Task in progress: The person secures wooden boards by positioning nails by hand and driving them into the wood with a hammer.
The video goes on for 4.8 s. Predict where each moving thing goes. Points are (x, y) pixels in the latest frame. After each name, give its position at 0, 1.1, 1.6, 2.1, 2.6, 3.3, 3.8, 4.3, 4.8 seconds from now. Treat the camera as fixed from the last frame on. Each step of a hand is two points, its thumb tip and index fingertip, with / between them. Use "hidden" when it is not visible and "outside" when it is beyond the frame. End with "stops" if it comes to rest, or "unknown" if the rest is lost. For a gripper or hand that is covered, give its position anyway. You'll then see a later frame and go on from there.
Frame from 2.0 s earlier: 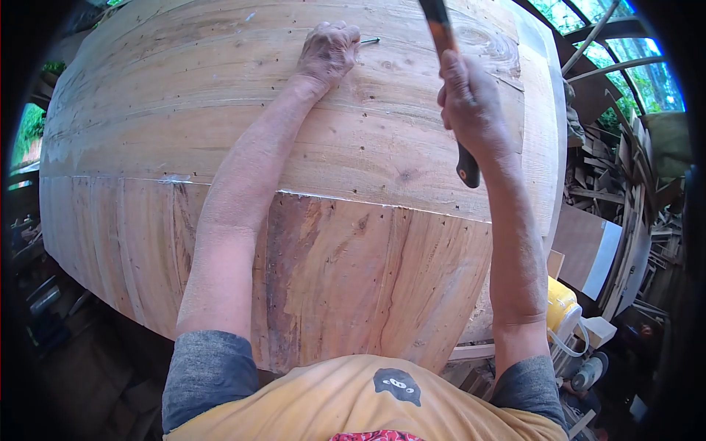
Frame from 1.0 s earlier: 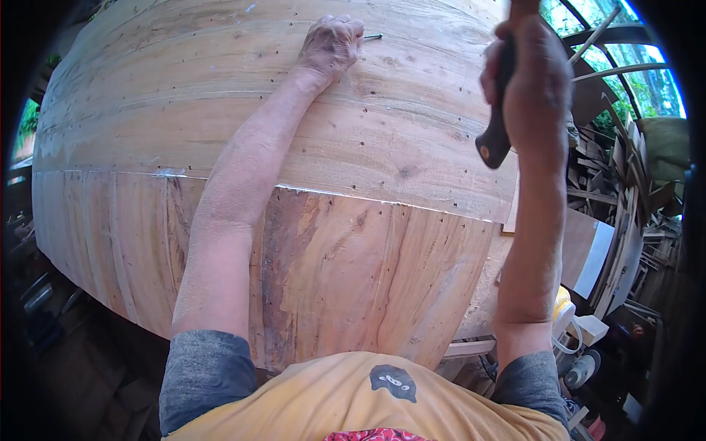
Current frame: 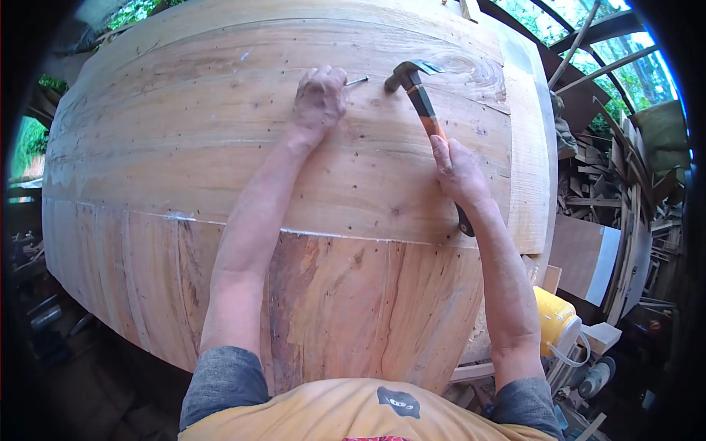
claw hammer with orange and black handle: (434, 129) (481, 72) (460, 37) (485, 26) (507, 37) (479, 37) (496, 46) (488, 37) (476, 103)
long steel nail: (355, 82) (399, 31) stops
left hand: (345, 85)/(343, 85) (390, 30)/(389, 29) (390, 31)/(390, 30) (389, 24)/(383, 31) (386, 30)/(380, 37) (387, 24)/(385, 34) (386, 25)/(384, 33) (384, 26)/(383, 32) (392, 27)/(388, 31)
right hand: (434, 136)/(443, 158) (488, 80)/(476, 104) (462, 40)/(461, 69) (488, 26)/(475, 45) (510, 16)/(497, 36) (463, 41)/(466, 61) (501, 26)/(491, 36) (473, 36)/(477, 55) (470, 118)/(471, 125)

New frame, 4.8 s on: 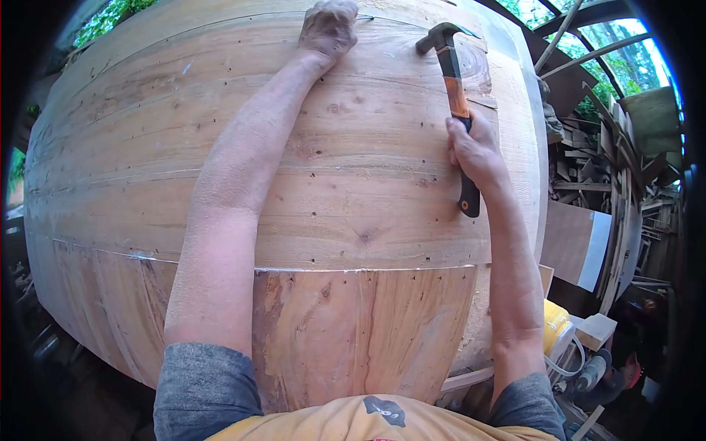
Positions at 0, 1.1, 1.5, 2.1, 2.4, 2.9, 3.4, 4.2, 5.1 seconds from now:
claw hammer with orange and black handle: (457, 99) (400, 39) (389, 1) (408, 19) (431, 6) outside (422, 90) (419, 90) (397, 44)
long steel nail: (364, 19) (317, 16) (320, 14) (320, 16) (322, 15) (320, 16) (320, 16) (314, 38) (311, 38)
left hand: (352, 14)/(347, 20) (298, 17)/(300, 15) (301, 14)/(303, 13) (299, 11)/(303, 14) (299, 16)/(300, 18) (300, 11)/(302, 18) (312, 9)/(305, 19) (301, 35)/(299, 35) (291, 38)/(292, 40)
right hand: (450, 118)/(451, 126) (401, 50)/(401, 71) (393, 8)/(389, 37) (415, 30)/(413, 59) outside/(412, 7) outside (424, 102)/(425, 127) (419, 103)/(426, 125) (400, 55)/(400, 86)

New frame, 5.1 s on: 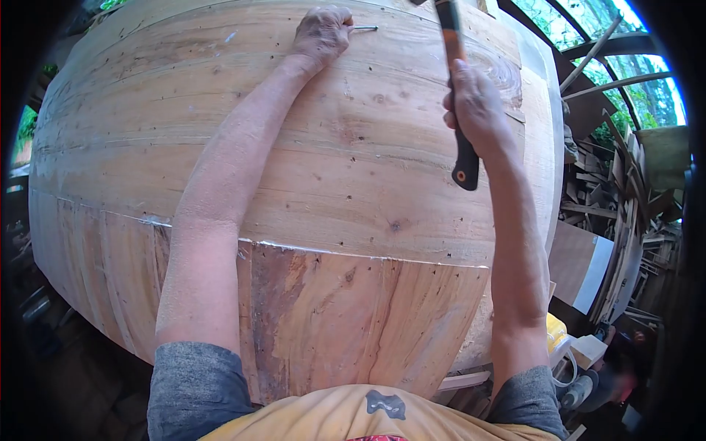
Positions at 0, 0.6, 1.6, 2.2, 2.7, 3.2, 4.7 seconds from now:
claw hammer with orange and black handle: (453, 50) (432, 59) (445, 64) (433, 64) (461, 107) (466, 108) (523, 51)
long steel nail: (363, 28) (366, 28) (366, 29) (366, 29) (370, 29) (359, 49) (360, 52)
left hand: (342, 24)/(344, 26) (345, 23)/(344, 27) (346, 27)/(346, 27) (348, 25)/(348, 26) (359, 28)/(356, 27) (342, 47)/(339, 47) (346, 49)/(345, 49)
right hand: (456, 60)/(449, 89) (434, 69)/(441, 100) (450, 55)/(448, 78) (428, 77)/(436, 101) (460, 119)/(459, 144) (464, 119)/(459, 141) (542, 73)/(496, 99)

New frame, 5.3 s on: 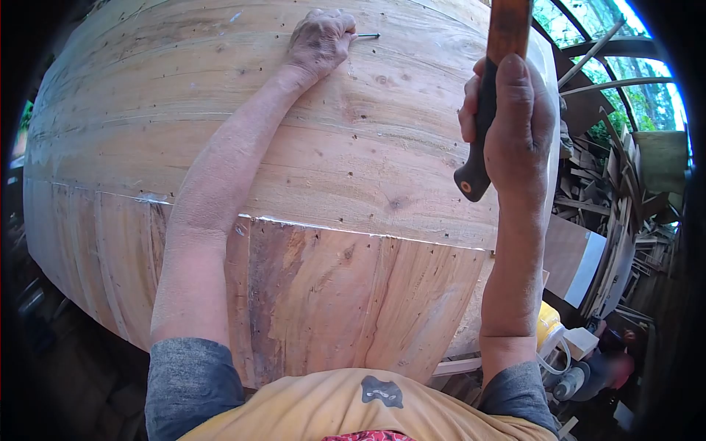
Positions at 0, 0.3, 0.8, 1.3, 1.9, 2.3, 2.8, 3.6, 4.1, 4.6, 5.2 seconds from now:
claw hammer with orange and black handle: (509, 33) (532, 33) (520, 39) (460, 118) (461, 184) (461, 183) (460, 179) (423, 152) (655, 146) (553, 113) (587, 133)
long steel nail: (366, 35) (367, 37) (366, 38) (366, 38) (368, 40) (390, 41) (351, 81) stops
left hand: (353, 33)/(350, 31) (349, 34)/(345, 34) (351, 32)/(347, 34) (352, 31)/(341, 32) (355, 40)/(352, 41) (374, 38)/(370, 41) (333, 77)/(329, 79) (336, 81)/(333, 81) (337, 84)/(333, 85) (340, 83)/(337, 81) (340, 82)/(335, 79)
right hand: (518, 59)/(478, 79) (540, 56)/(491, 66) (531, 55)/(498, 76) (464, 131)/(459, 153) (453, 203)/(456, 210) (451, 200)/(455, 209) (458, 196)/(453, 212) (430, 166)/(431, 184) (665, 177)/(574, 127) (560, 152)/(487, 142) (571, 165)/(508, 160)

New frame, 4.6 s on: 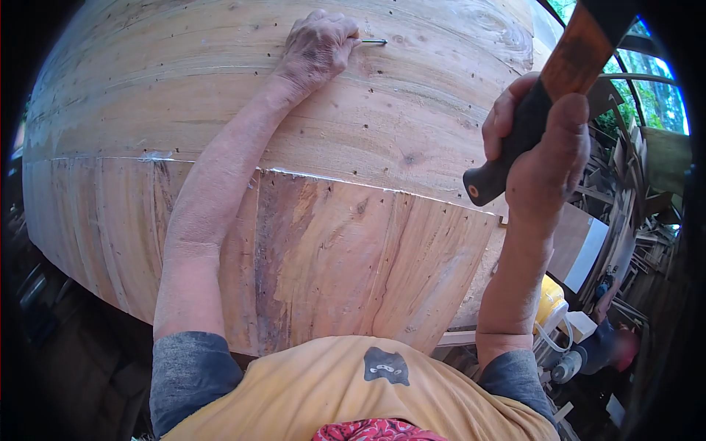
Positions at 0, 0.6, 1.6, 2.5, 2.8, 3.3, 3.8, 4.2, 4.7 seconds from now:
claw hammer with orange and black handle: (574, 64) (603, 89) (472, 158) (476, 151) (555, 128) (489, 192) (504, 161) (585, 102) (556, 93)
long steel nail: (372, 42) (371, 40) (377, 47) (376, 46) (379, 43) (393, 51) (454, 39) stops
left hand: (358, 38)/(355, 36) (357, 38)/(352, 35) (361, 53)/(357, 53) (363, 53)/(358, 53) (364, 51)/(360, 52) (375, 53)/(373, 55) (443, 38)/(438, 36) stops
right hand: (582, 96)/(512, 88) (590, 116)/(531, 109) (472, 180)/(467, 186) (483, 168)/(463, 186) (557, 154)/(521, 157) (486, 208)/(488, 217) (508, 175)/(493, 187) (587, 121)/(558, 128) (559, 110)/(536, 124)

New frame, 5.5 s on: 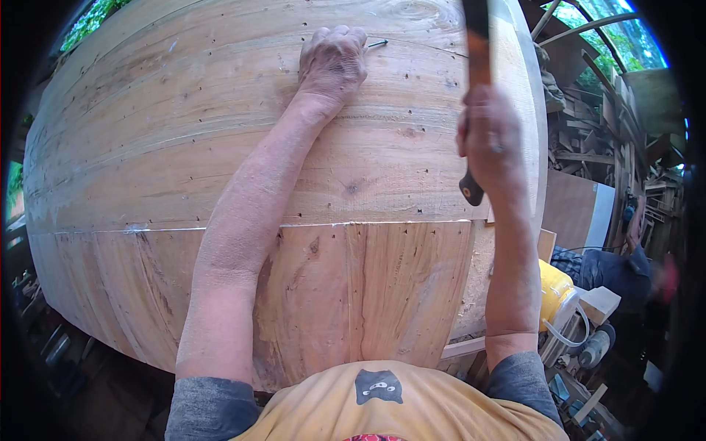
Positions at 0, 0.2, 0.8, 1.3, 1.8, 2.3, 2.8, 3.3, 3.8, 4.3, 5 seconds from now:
claw hammer with orange and black handle: (480, 68) (442, 81) (541, 57) (432, 88) (454, 73) (529, 49) (479, 63) (561, 43) (496, 97) (438, 88) (468, 126)
long steel nail: (376, 45) (376, 45) (376, 47) (376, 45) (375, 45) (383, 46) (376, 45) (377, 45) (376, 46) (376, 47) (384, 8)
left hand: (362, 46)/(357, 45) (360, 44)/(356, 44) (363, 47)/(359, 48) (361, 47)/(358, 47) (361, 46)/(357, 47) (367, 53)/(367, 53) (361, 47)/(359, 48) (362, 48)/(358, 49) (364, 46)/(360, 46) (361, 49)/(359, 49) (373, 10)/(368, 11)
right hand: (478, 88)/(463, 108) (448, 95)/(448, 120) (553, 81)/(508, 90) (440, 101)/(442, 121) (456, 90)/(455, 117) (542, 76)/(499, 98) (479, 84)/(462, 109) (563, 69)/(519, 75) (499, 115)/(481, 139) (451, 103)/(452, 128) (467, 142)/(468, 161)

